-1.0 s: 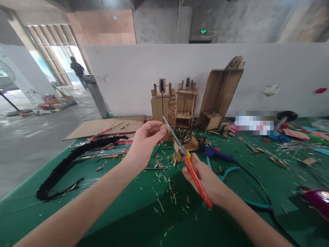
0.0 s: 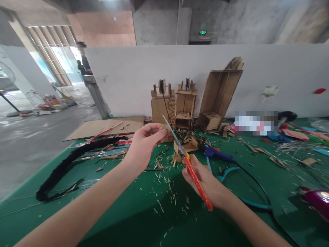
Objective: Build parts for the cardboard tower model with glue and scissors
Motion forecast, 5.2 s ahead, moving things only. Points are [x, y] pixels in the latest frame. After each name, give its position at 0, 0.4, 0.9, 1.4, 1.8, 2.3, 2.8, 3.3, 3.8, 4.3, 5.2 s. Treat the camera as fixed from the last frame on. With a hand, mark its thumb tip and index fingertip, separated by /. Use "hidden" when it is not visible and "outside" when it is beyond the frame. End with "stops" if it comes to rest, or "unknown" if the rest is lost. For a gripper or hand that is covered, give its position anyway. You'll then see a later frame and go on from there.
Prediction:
red and yellow scissors: [187, 158] [186, 158] [186, 159] [186, 158] [187, 158] [187, 158] [187, 156] [195, 149] [190, 152] [188, 154] [219, 137]
small cardboard disc: [164, 130] [167, 133] [166, 133] [165, 132] [166, 134] [166, 133] [165, 132] [164, 131] [164, 130] [164, 128] [166, 145]
left hand: [168, 130]/[166, 129] [170, 132]/[169, 131] [169, 133]/[168, 131] [168, 132]/[169, 129] [169, 133]/[171, 131] [169, 133]/[170, 130] [169, 132]/[170, 129] [166, 130]/[166, 126] [167, 132]/[167, 123] [168, 133]/[165, 122] [168, 149]/[173, 141]
right hand: [180, 167]/[187, 171] [179, 171]/[188, 171] [181, 171]/[189, 170] [181, 168]/[192, 169] [181, 168]/[192, 169] [181, 168]/[192, 168] [182, 167]/[192, 168] [187, 158]/[195, 162] [183, 161]/[189, 163] [183, 164]/[188, 165] [218, 147]/[228, 150]

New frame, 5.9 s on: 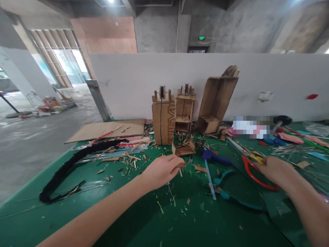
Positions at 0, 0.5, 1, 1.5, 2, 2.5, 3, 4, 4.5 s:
wire axle with cardboard crank wheel: [181, 165] [190, 176] [202, 191] [196, 196] [195, 205] [187, 197] [185, 199] [180, 190] [180, 190]
U-shaped cardboard bracket: [184, 150] [184, 150] [184, 150] [184, 150] [183, 150] [179, 151] [174, 148] [159, 153] [161, 156]
blue hot glue gun: [209, 156] [209, 156] [209, 156] [209, 156] [209, 156] [209, 156] [209, 156] [211, 156] [226, 147]
left hand: [177, 167]/[184, 165] [201, 201]/[207, 200] [178, 173]/[181, 164] [151, 152]/[152, 154] [171, 149]/[179, 146] [163, 157]/[168, 159] [164, 154]/[165, 150] [159, 141]/[158, 140] [165, 144]/[163, 142]
right hand: [250, 156]/[264, 166] [195, 156]/[195, 154] [199, 151]/[196, 148] [193, 155]/[191, 150] [185, 162]/[189, 149] [188, 157]/[194, 146] [186, 162]/[195, 148] [219, 160]/[217, 158] [208, 146]/[206, 150]

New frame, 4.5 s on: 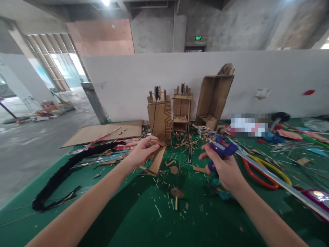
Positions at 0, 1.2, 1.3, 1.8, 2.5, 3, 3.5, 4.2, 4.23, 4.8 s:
U-shaped cardboard bracket: [156, 158] [153, 158] [154, 159] [155, 158] [150, 155] [152, 161] [150, 160] [148, 158] [148, 158] [146, 155]
blue hot glue gun: [221, 148] [202, 163] [200, 164] [199, 167] [196, 170] [199, 170] [199, 170] [198, 171] [198, 171] [195, 171]
left hand: [161, 145]/[160, 143] [168, 155]/[168, 158] [169, 156]/[170, 157] [169, 155]/[169, 156] [164, 150]/[162, 151] [168, 157]/[168, 158] [166, 156]/[166, 158] [163, 154]/[164, 155] [163, 154]/[163, 155] [161, 153]/[159, 154]

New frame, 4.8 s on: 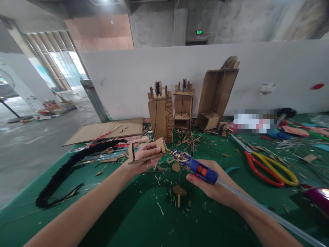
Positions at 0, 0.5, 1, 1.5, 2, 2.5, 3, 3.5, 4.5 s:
blue hot glue gun: [201, 169] [194, 147] [188, 146] [189, 147] [189, 147] [189, 148] stops
left hand: [162, 150]/[161, 152] [159, 146]/[157, 146] [161, 147]/[162, 143] [161, 148]/[163, 144] [162, 148]/[162, 145] [160, 146]/[160, 144] [158, 145]/[157, 144] stops
right hand: [186, 174]/[201, 179] [181, 150]/[183, 159] [175, 150]/[182, 157] [175, 150]/[184, 158] [176, 151]/[184, 160] [176, 152]/[182, 159] [176, 153]/[181, 160] [175, 155]/[181, 160] [177, 155]/[178, 161]

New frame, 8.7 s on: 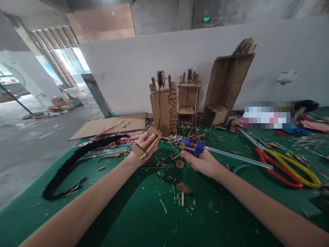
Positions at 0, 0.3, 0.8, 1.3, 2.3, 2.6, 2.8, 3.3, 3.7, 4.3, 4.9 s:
right hand: [180, 151]/[181, 157] [179, 153]/[179, 155] [180, 152]/[179, 154] [180, 155]/[179, 158] [179, 156]/[182, 164] unknown

